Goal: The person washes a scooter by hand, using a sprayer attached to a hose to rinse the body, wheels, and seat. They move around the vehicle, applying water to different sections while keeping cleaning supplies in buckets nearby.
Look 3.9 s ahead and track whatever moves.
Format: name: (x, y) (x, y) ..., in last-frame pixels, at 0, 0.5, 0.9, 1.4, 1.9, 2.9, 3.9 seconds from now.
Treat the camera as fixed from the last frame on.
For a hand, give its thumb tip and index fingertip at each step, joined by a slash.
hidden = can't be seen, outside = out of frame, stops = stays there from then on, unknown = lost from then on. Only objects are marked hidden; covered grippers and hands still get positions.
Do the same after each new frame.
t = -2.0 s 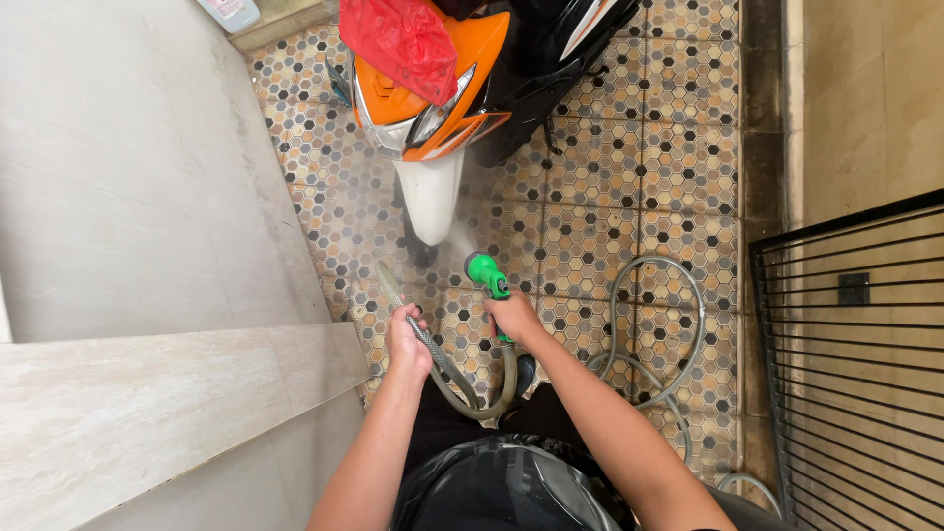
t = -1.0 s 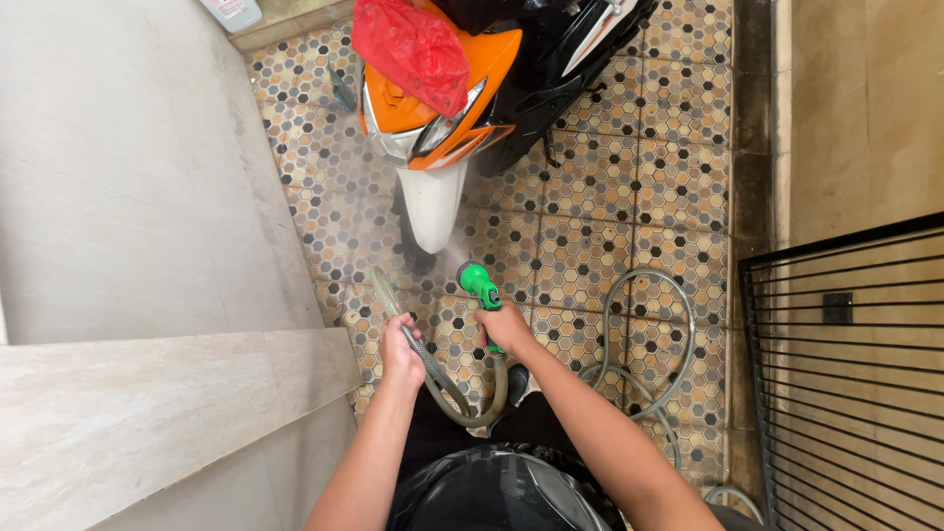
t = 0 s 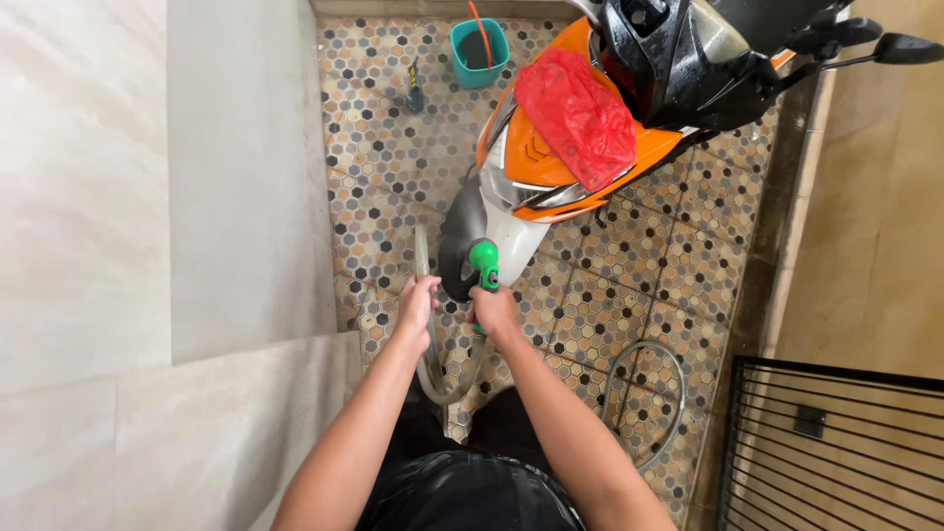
green spray nozzle: (485, 268) (488, 197) (498, 172) (493, 164) (470, 169) (498, 61) outside
grey garden hose: (423, 317) (422, 223) (428, 158) (450, 120) (449, 110) outside outside
left hand: (438, 280)/(431, 278) (433, 184)/(407, 170) (451, 131)/(434, 126) (477, 109)/(464, 118) (475, 108)/(463, 114) outside/(488, 5) outside
right hand: (472, 295)/(470, 314) (473, 222)/(472, 233) (474, 198)/(477, 192) (452, 172)/(465, 170) (437, 170)/(446, 168) (469, 41)/(471, 55) outside

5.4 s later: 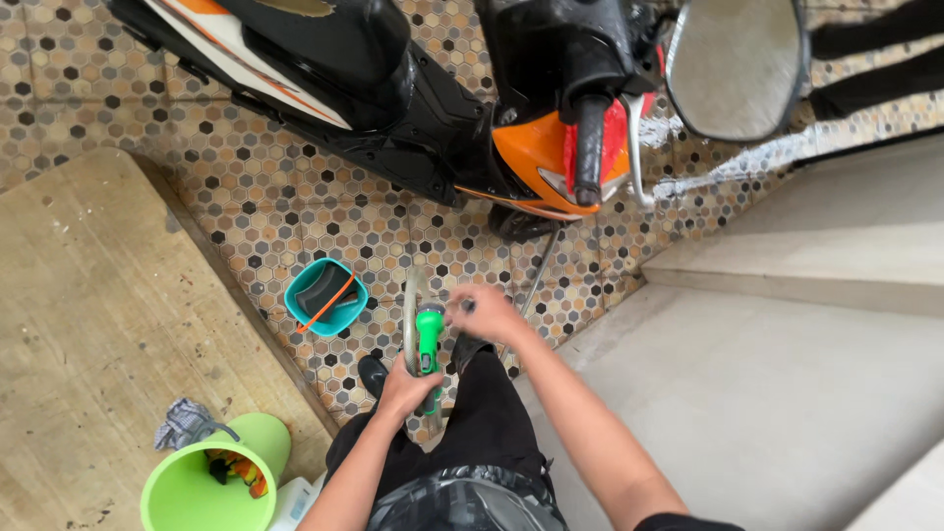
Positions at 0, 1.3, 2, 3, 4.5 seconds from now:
green spray nozzle: (429, 342) (426, 357) (432, 360) (429, 357) (557, 312)
grey garden hose: (410, 342) (405, 351) (408, 352) (405, 349) (534, 313)
left hand: (446, 381)/(426, 364) (437, 396)/(421, 381) (440, 400)/(423, 383) (449, 381)/(424, 383) (547, 332)/(531, 333)
right hand: (446, 307)/(448, 294) (505, 185)/(514, 167) (489, 230)/(498, 193) (425, 430)/(418, 382) (529, 332)/(529, 329)

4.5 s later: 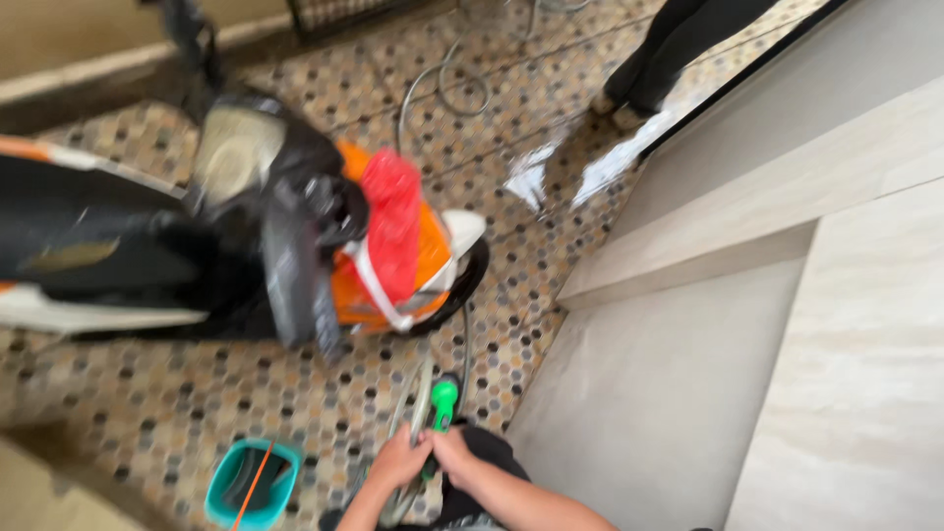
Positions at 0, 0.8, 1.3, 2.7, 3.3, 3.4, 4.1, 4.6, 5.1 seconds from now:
green spray nozzle: (444, 404) (496, 318) (492, 291) (483, 126) (526, 99) (533, 92) outside outside (547, 16)
grey garden hose: (413, 422) (472, 338) (475, 304) (510, 148) (558, 121) (570, 110) outside (559, 33) (567, 34)
left hand: (429, 437)/(420, 442) (486, 353)/(479, 353) (494, 306)/(486, 309) (497, 119)/(507, 133) (548, 106)/(552, 107) (559, 88)/(559, 96) outside (544, 24)/(546, 33) (553, 30)/(557, 38)
right hand: (424, 438)/(422, 436) (481, 347)/(479, 348) (474, 315)/(474, 318) (494, 150)/(492, 152) (553, 117)/(545, 124) (557, 110)/(547, 116) outside outside (563, 3)/(557, 6)

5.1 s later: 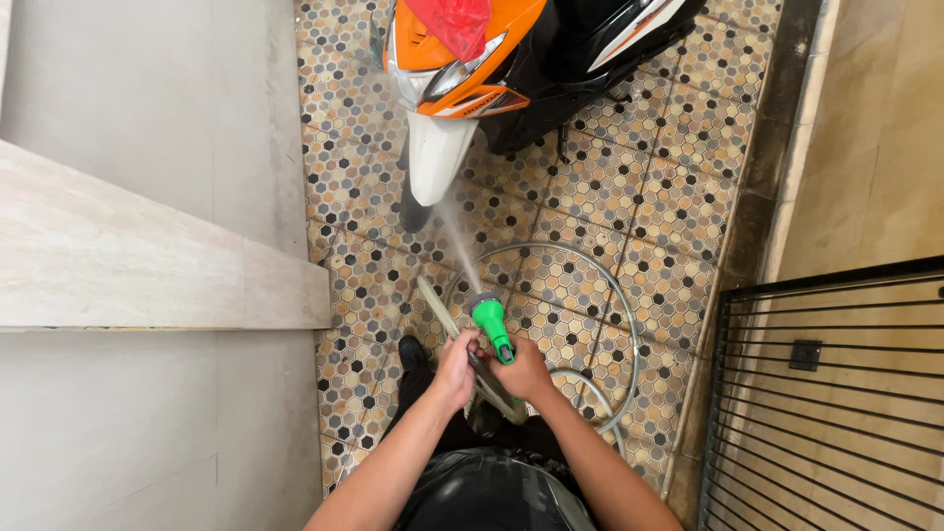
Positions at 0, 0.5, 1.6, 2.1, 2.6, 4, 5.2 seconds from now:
green spray nozzle: (494, 327) (507, 328) (619, 352) (665, 359) (679, 303) (787, 192) (893, 166)
grey garden hose: (463, 347) (476, 349) (515, 370) (562, 360) (588, 323) (671, 236) (776, 234)
left hand: (478, 331)/(470, 336) (493, 335)/(485, 341) (527, 345)/(515, 349) (577, 339)/(565, 341) (599, 305)/(593, 313) (675, 212)/(662, 220) (780, 210)/(764, 219)
right hand: (491, 360)/(496, 358) (502, 358)/(509, 357) (592, 381)/(591, 375) (631, 386)/(630, 384) (657, 328)/(658, 329) (765, 220)/(763, 216) (867, 198)/(865, 203)

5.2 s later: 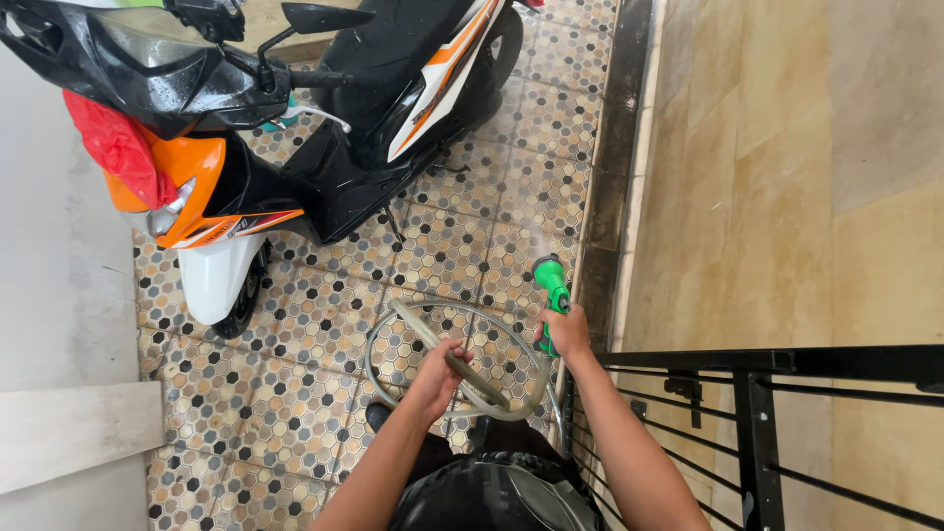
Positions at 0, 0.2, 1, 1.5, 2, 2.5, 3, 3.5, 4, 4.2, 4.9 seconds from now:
green spray nozzle: (555, 289) (554, 291) (554, 298) (578, 284) (512, 317) (448, 337) (375, 351) (449, 295) (381, 309) (345, 321) (423, 265)
grey garden hose: (460, 366) (459, 368) (460, 373) (454, 371) (452, 384) (415, 399) (353, 427) (391, 376) (338, 366) (313, 366) (388, 318)
left hand: (461, 342)/(452, 349) (458, 344)/(450, 351) (461, 347)/(455, 355) (451, 347)/(451, 352) (454, 360)/(454, 369) (408, 374)/(410, 383) (335, 402)/(340, 410) (388, 348)/(387, 352) (333, 333)/(335, 343) (299, 332)/(303, 342) (375, 292)/(377, 300)
right hand: (538, 322)/(534, 329) (538, 323)/(534, 324) (539, 328)/(537, 326) (559, 313)/(558, 309) (511, 348)/(508, 349) (453, 369)/(453, 371) (388, 384)/(388, 385) (445, 329)/(443, 328) (388, 343)/(387, 345) (355, 352)/(357, 355) (434, 292)/(434, 296)

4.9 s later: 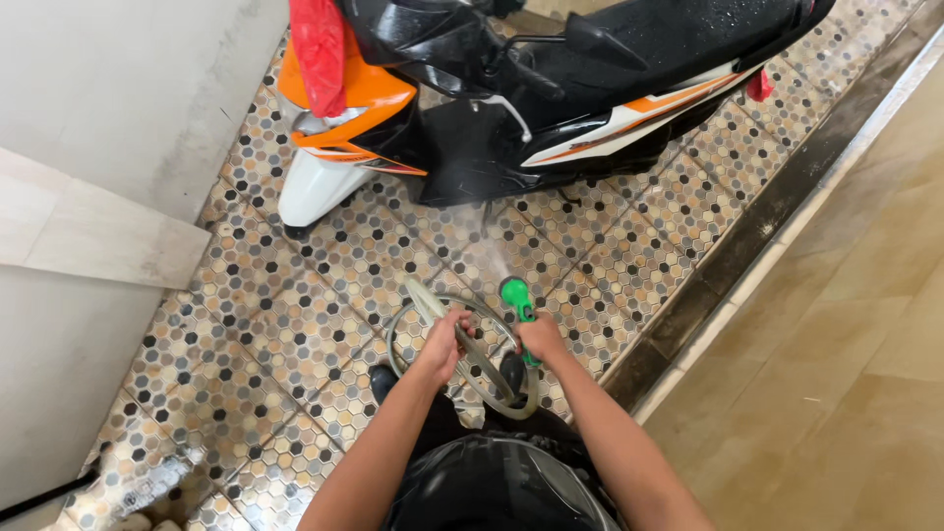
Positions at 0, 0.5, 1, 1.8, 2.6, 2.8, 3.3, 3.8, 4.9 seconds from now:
green spray nozzle: (521, 304) (597, 274) (517, 274) (712, 276) (696, 235) (725, 231) (617, 293) (597, 310) (584, 328)
grey garden hose: (466, 342) (524, 316) (485, 321) (611, 304) (597, 295) (585, 297) (564, 305) (561, 300) (552, 306)
left hand: (469, 311)/(465, 318) (531, 290)/(518, 292) (479, 293)/(471, 297) (623, 280)/(602, 275) (609, 274)/(585, 272) (594, 273)/(572, 272) (581, 267)/(583, 278) (577, 262)/(601, 275) (582, 281)/(592, 299)
right hand: (516, 335)/(514, 339) (579, 308)/(577, 314) (521, 305)/(520, 306) (689, 295)/(685, 294) (681, 266)/(679, 262) (695, 256)/(694, 252) (613, 330)/(609, 320) (597, 353)/(592, 343) (581, 361)/(581, 355)

